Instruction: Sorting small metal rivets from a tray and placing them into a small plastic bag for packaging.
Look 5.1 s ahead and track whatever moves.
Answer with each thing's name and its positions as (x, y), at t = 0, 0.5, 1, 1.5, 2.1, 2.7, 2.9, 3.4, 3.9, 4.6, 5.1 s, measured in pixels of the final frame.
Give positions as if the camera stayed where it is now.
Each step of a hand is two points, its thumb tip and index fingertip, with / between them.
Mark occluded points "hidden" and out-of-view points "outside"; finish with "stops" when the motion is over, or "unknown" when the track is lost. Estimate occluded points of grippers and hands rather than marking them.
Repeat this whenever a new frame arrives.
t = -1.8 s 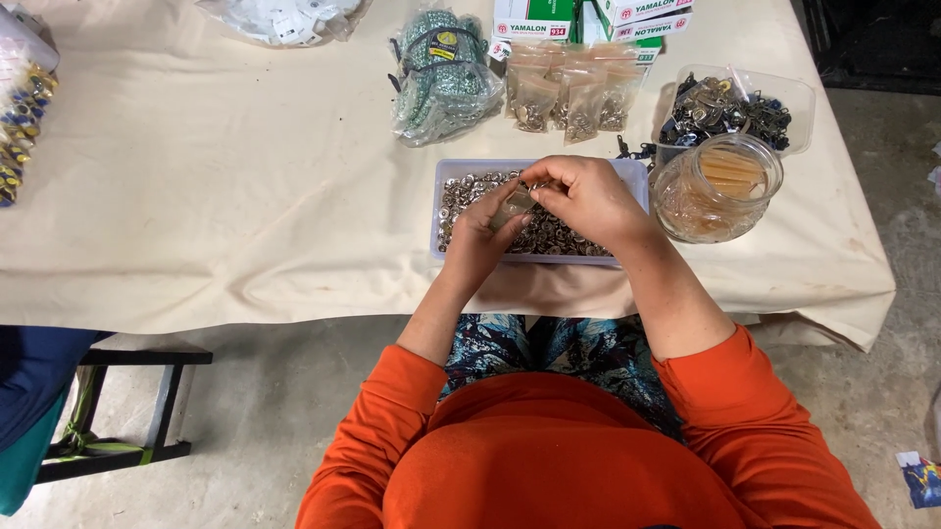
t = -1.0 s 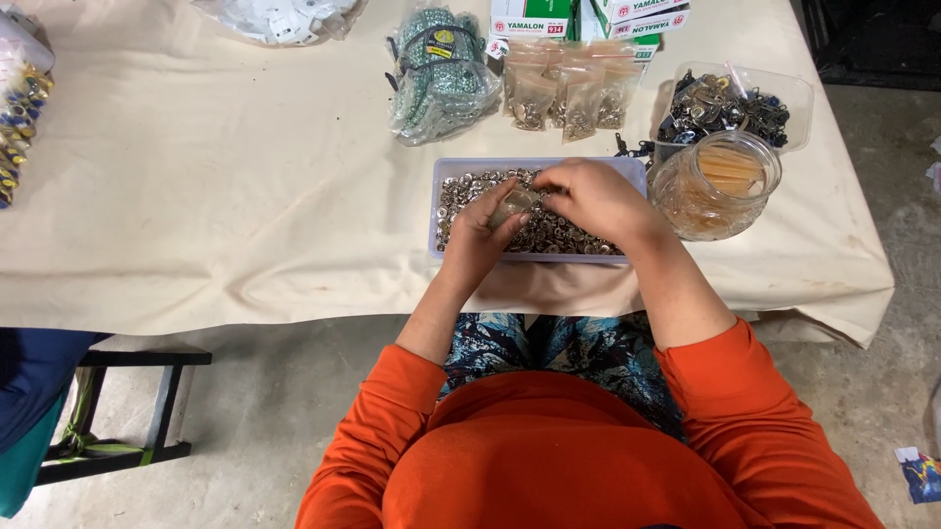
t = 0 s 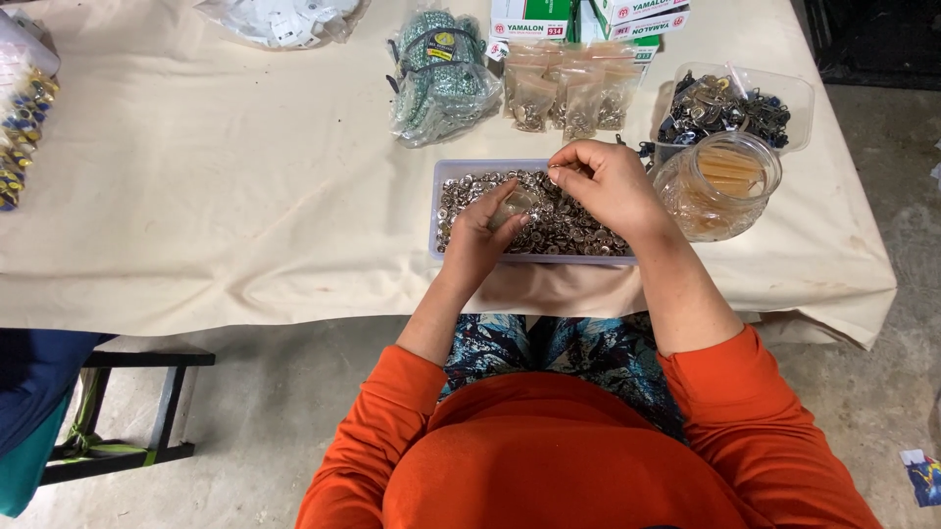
small plastic zip bag: (513, 206) (511, 206) (510, 207) (508, 208) (514, 205) (513, 207) (511, 207) (513, 206) (513, 205) (521, 231) (541, 240)
left hand: (528, 218)/(517, 178) (528, 218)/(518, 180) (528, 218)/(519, 180) (528, 216)/(519, 179) (527, 219)/(518, 180) (527, 219)/(516, 180) (529, 218)/(518, 181) (527, 219)/(516, 180) (528, 219)/(519, 179) (515, 205)/(515, 156) (562, 268)/(563, 255)
right hand: (558, 179)/(553, 172) (535, 182)/(525, 179) (529, 186)/(522, 174) (529, 190)/(519, 182) (555, 216)/(553, 214) (539, 180)/(535, 174) (528, 183)/(521, 178) (554, 244)/(554, 232) (543, 192)/(536, 186) (526, 224)/(514, 191) (547, 253)/(551, 248)

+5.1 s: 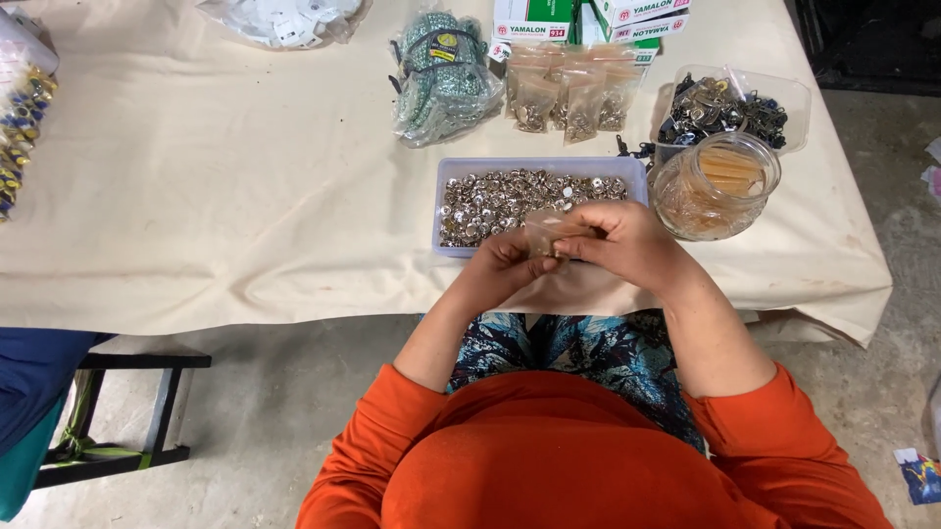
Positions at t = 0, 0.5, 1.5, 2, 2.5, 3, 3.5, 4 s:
small plastic zip bag: (547, 235) (580, 105) (532, 112) stops
small plastic zip bag: hidden hidden hidden hidden hidden (720, 170) (769, 140) (563, 248)
left hand: (566, 263)/(568, 250) (545, 293)/(559, 274) (548, 307)/(563, 285) (550, 305)/(565, 282) (552, 304)/(565, 282) (552, 301)/(567, 283) (552, 300)/(568, 283) (543, 234)/(570, 260)
right hand: (552, 249)/(556, 244) (606, 109)/(601, 99) (534, 141)/(535, 129) (519, 143)/(516, 126) (629, 137)/(612, 125) (723, 168)/(728, 161) (823, 124)/(813, 122) (585, 297)/(573, 281)

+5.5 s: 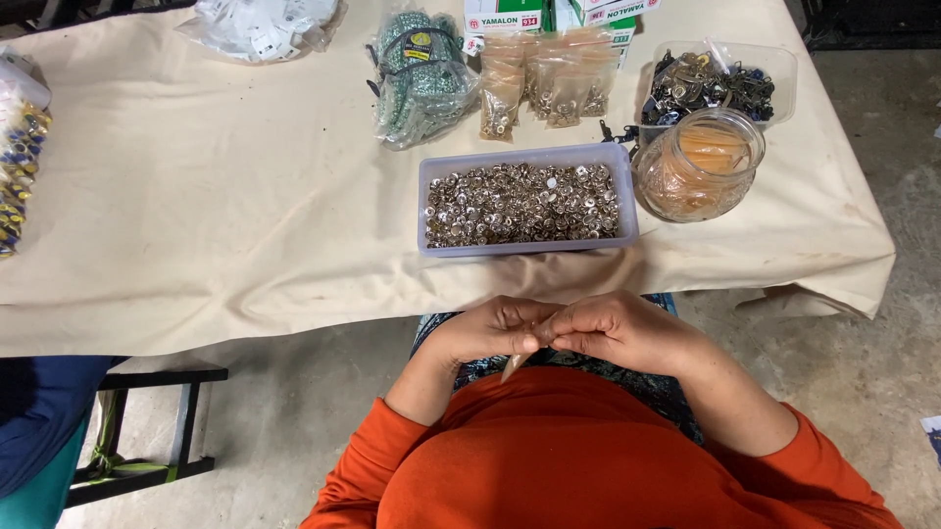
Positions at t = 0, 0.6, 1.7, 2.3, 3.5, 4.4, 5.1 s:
small plastic zip bag: (529, 344) (534, 336) (484, 194) (489, 192) (510, 194) stops
left hand: (541, 349)/(569, 317) (557, 343)/(576, 308) (499, 213)/(480, 169) (506, 214)/(485, 168) (526, 210)/(510, 166) (532, 208)/(516, 166) (524, 208)/(508, 166)
right hand: (554, 341)/(534, 340) (562, 328)/(550, 330) (558, 210)/(549, 198) (556, 175)/(550, 165) (534, 177)/(520, 166) (521, 170)/(513, 168) (535, 211)/(531, 193)

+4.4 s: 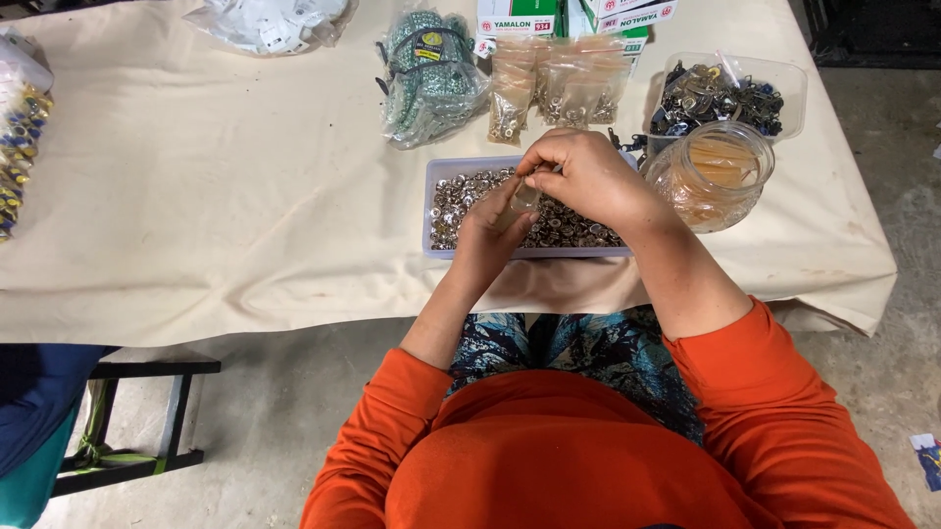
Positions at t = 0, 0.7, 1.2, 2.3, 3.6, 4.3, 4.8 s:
left hand: (542, 215)/(527, 171) (532, 214)/(518, 171) (525, 209)/(507, 167) (527, 213)/(511, 171) stops
right hand: (533, 176)/(525, 174) (544, 217)/(541, 200) (563, 184)/(557, 177) (584, 232)/(579, 208) (535, 175)/(529, 165) (538, 172)/(524, 170) (534, 173)/(520, 170)

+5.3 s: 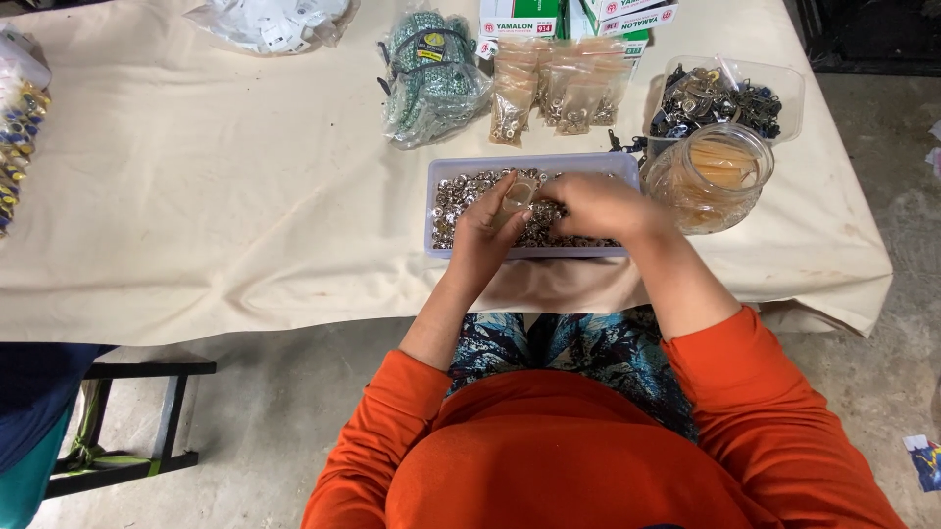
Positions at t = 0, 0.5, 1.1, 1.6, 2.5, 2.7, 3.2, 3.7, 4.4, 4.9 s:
pinch of metal rivets: hidden hidden hidden hidden hidden (553, 210) (572, 165) (542, 174) (535, 172) (533, 170)
right hand: (558, 232)/(540, 209) (568, 179)/(560, 172) (527, 181)/(520, 171) (524, 182)/(517, 173) (555, 229)/(541, 205) (551, 219)/(541, 204) (567, 177)/(557, 168) (542, 186)/(527, 178) (534, 179)/(523, 177) (531, 174)/(517, 175)

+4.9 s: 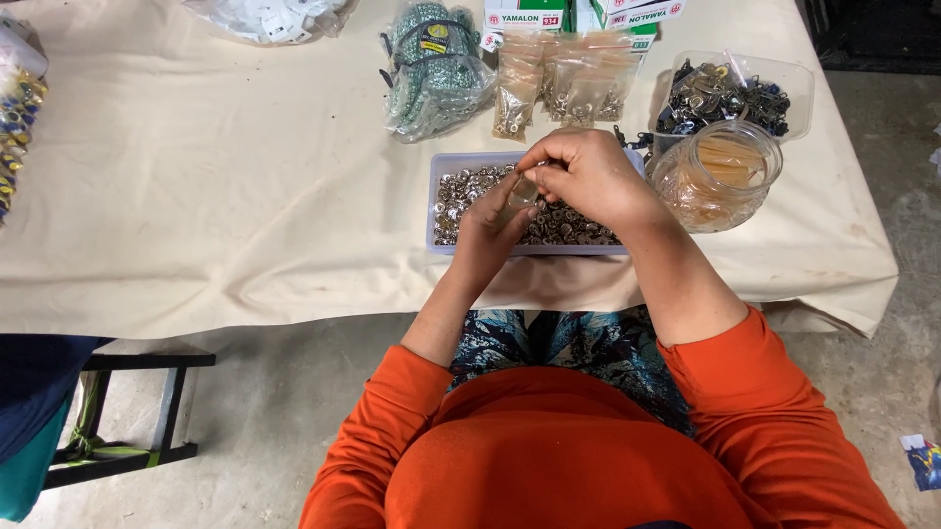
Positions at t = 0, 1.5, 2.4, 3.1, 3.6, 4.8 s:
right hand: (536, 171)/(522, 171) (558, 182)/(551, 180) (530, 173)/(522, 167) (551, 176)/(543, 171) (564, 189)/(557, 189) (544, 177)/(537, 168)

